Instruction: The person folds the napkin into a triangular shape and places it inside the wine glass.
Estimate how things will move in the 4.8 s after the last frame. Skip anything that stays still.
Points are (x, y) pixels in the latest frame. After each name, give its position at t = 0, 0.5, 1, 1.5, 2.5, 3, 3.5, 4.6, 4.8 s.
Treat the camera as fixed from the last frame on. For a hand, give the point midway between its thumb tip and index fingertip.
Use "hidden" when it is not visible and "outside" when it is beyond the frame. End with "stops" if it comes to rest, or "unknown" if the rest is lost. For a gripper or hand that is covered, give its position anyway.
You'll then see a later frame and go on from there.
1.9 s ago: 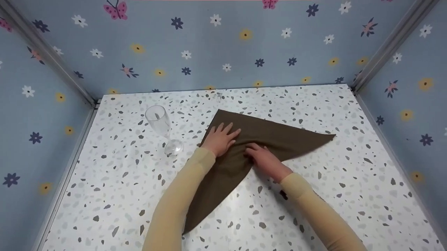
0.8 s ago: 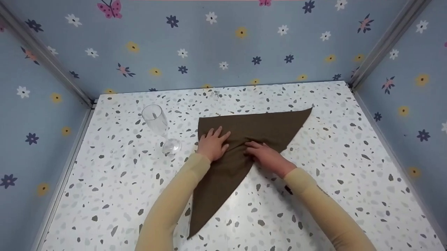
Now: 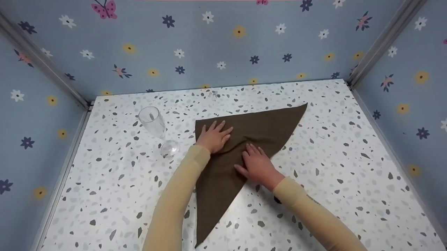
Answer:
brown cloth napkin: (234, 147) (236, 149) (238, 151) (239, 154) (239, 149) (240, 146) (237, 147) (231, 159) (232, 159)
right hand: (235, 156) (234, 155) (238, 149) (239, 146) (240, 145) (240, 147) (239, 152) (244, 157) (238, 163)

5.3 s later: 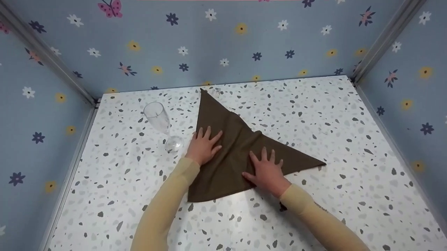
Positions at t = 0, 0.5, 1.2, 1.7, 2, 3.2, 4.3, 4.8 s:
brown cloth napkin: (235, 155) (237, 156) (242, 157) (242, 156) (244, 152) (250, 144) stops
left hand: (217, 136) (217, 146) (215, 152) (212, 155) (212, 155) (212, 148) (209, 147) (223, 158)

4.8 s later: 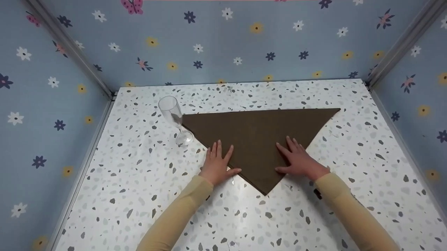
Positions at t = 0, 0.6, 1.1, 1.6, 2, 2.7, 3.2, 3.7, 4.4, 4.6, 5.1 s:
left hand: (231, 154) (249, 174) (255, 183) (254, 186) (252, 180) (256, 177) (256, 178) (256, 174) (255, 169) (252, 169) (256, 171)

